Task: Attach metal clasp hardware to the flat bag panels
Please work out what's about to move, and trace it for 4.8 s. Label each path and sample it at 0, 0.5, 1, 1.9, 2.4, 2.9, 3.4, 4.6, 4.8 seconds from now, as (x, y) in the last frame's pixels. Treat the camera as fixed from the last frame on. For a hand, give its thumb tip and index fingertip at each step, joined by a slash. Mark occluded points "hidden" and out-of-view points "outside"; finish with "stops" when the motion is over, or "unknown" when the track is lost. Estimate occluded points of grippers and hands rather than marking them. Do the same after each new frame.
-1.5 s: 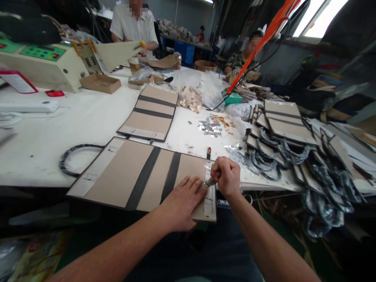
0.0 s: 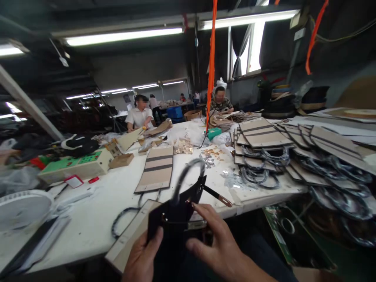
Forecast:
beige and black bag panel with handles: (167, 235) (157, 260) (191, 276) (230, 224) (200, 185) (205, 215) (208, 215) (202, 209) (203, 211)
wooden-handled hand tool: hidden hidden hidden hidden hidden (228, 208) (213, 190) (214, 187) (207, 198)
left hand: (165, 227)/(167, 212) (116, 258)/(127, 235) (148, 245)/(163, 218) (179, 174)/(190, 160) (185, 163)/(187, 160) (190, 198)/(183, 187) (197, 197)/(196, 195) (195, 198)/(198, 197) (195, 198)/(198, 197)
right hand: (190, 245)/(193, 205) outside/(144, 256) (214, 248)/(213, 205) (222, 165)/(216, 146) (199, 161)/(198, 147) (202, 189)/(201, 189) (217, 178)/(215, 181) (214, 189)/(214, 186) (210, 200)/(206, 194)

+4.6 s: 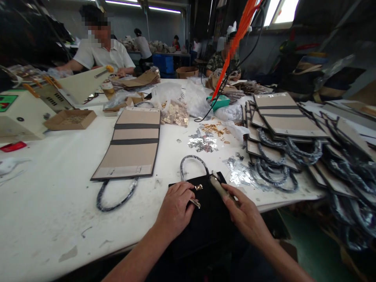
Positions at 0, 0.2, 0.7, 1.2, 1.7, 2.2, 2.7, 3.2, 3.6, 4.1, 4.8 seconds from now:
beige and black bag panel with handles: (203, 223) (204, 225) (200, 228) (201, 226) (206, 236) (260, 278) hidden hidden outside (247, 256) (260, 254)
wooden-handled hand tool: (222, 190) (212, 208) (209, 207) (208, 206) (229, 216) (229, 272) hidden hidden hidden (203, 192) (205, 187)
left hand: (191, 201)/(195, 202) (191, 200)/(196, 201) (190, 201)/(196, 200) (190, 200)/(196, 200) (181, 194)/(185, 189) (217, 270)/(200, 218) unknown
right hand: (225, 196)/(221, 187) (217, 213)/(210, 201) (212, 214)/(204, 200) (211, 213)/(203, 199) (237, 220)/(238, 205) (212, 277)/(217, 242) unknown

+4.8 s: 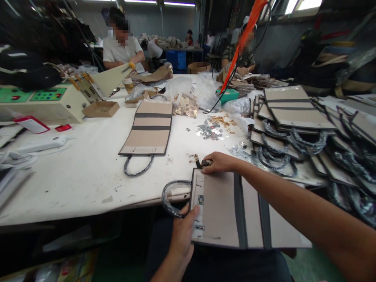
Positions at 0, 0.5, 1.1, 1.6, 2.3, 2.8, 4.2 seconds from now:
beige and black bag panel with handles: (247, 211) (257, 211) (246, 211) (240, 207) (253, 216) (252, 218) (250, 212)
wooden-handled hand tool: (207, 163) (221, 188) (205, 189) (196, 185) (216, 177) (209, 176) (211, 179)
left hand: (201, 206)/(200, 200) (202, 203)/(201, 199) (200, 202)/(201, 200) (199, 203)/(200, 199) (201, 206)/(200, 201) (179, 206)/(168, 199) (197, 187)/(199, 173)
right hand: (204, 170)/(206, 168) (229, 165)/(229, 179) (208, 173)/(210, 187) (192, 175)/(198, 188) (207, 178)/(208, 178) (208, 178)/(207, 179) (214, 180)/(213, 178)

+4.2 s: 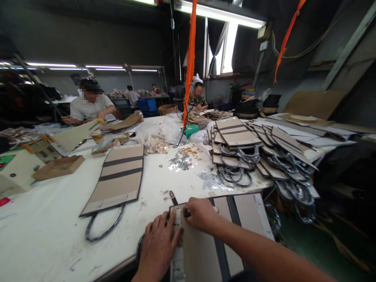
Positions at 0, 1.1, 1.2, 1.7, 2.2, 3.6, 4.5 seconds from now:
beige and black bag panel with handles: (226, 235) (221, 239) (221, 238) (219, 238) (221, 248) (227, 247) (217, 243)
wooden-handled hand tool: (187, 212) (217, 183) (215, 183) (212, 185) (180, 203) (182, 201) (172, 202)
left hand: (175, 226)/(175, 210) (176, 228)/(175, 210) (176, 229)/(175, 211) (177, 230)/(175, 212) (179, 232)/(173, 213) (176, 212)/(170, 217) (175, 213)/(169, 217)
right hand: (190, 213)/(188, 211) (217, 189)/(216, 188) (217, 189)/(215, 188) (210, 191)/(209, 192) (179, 214)/(177, 216) (177, 206)/(180, 207) (167, 185)/(173, 196)

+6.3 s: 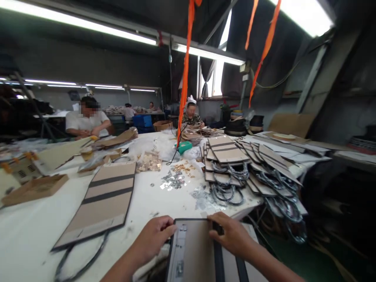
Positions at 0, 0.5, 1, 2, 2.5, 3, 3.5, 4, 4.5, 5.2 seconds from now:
beige and black bag panel with handles: (217, 255) (232, 216) (225, 150) stops
beige and black bag panel with handles: (105, 199) (105, 199) (105, 199) (52, 208) outside outside (136, 279) (132, 280) outside outside
wooden-handled hand tool: (216, 227) (282, 198) (221, 141) (180, 221) (187, 256) outside outside hidden hidden hidden
left hand: (180, 225)/(172, 235) (176, 205)/(175, 195) (124, 227)/(120, 220) (28, 225)/(50, 200) unknown
right hand: (212, 231)/(207, 219) (265, 198)/(265, 197) (214, 142)/(216, 144) (177, 226)/(175, 226) (177, 211)/(170, 220) (192, 275)/outside outside/(186, 267) outside outside outside

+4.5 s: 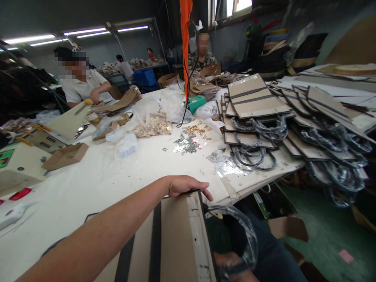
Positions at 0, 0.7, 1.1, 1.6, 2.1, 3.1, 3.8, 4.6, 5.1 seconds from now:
beige and black bag panel with handles: (147, 251) (145, 251) (144, 254) (137, 259) (134, 263) (136, 249) (137, 260) stops
wooden-handled hand tool: hidden hidden hidden hidden hidden hidden (224, 168) (207, 202) (204, 201)
left hand: (210, 186)/(211, 199) (194, 185)/(196, 181) (193, 195)/(195, 175) (189, 208)/(192, 199) (190, 214)/(191, 201) (187, 214)/(191, 200) (188, 217)/(189, 200) (189, 220)/(188, 203) (189, 221)/(188, 204)
right hand: (202, 272)/(196, 258) (213, 267)/(203, 249) (211, 263)/(209, 259) (208, 262)/(209, 265) (209, 239)/(206, 225) (195, 217)/(195, 203) (221, 174)/(217, 168) (194, 202)/(194, 202) (197, 204)/(196, 207)

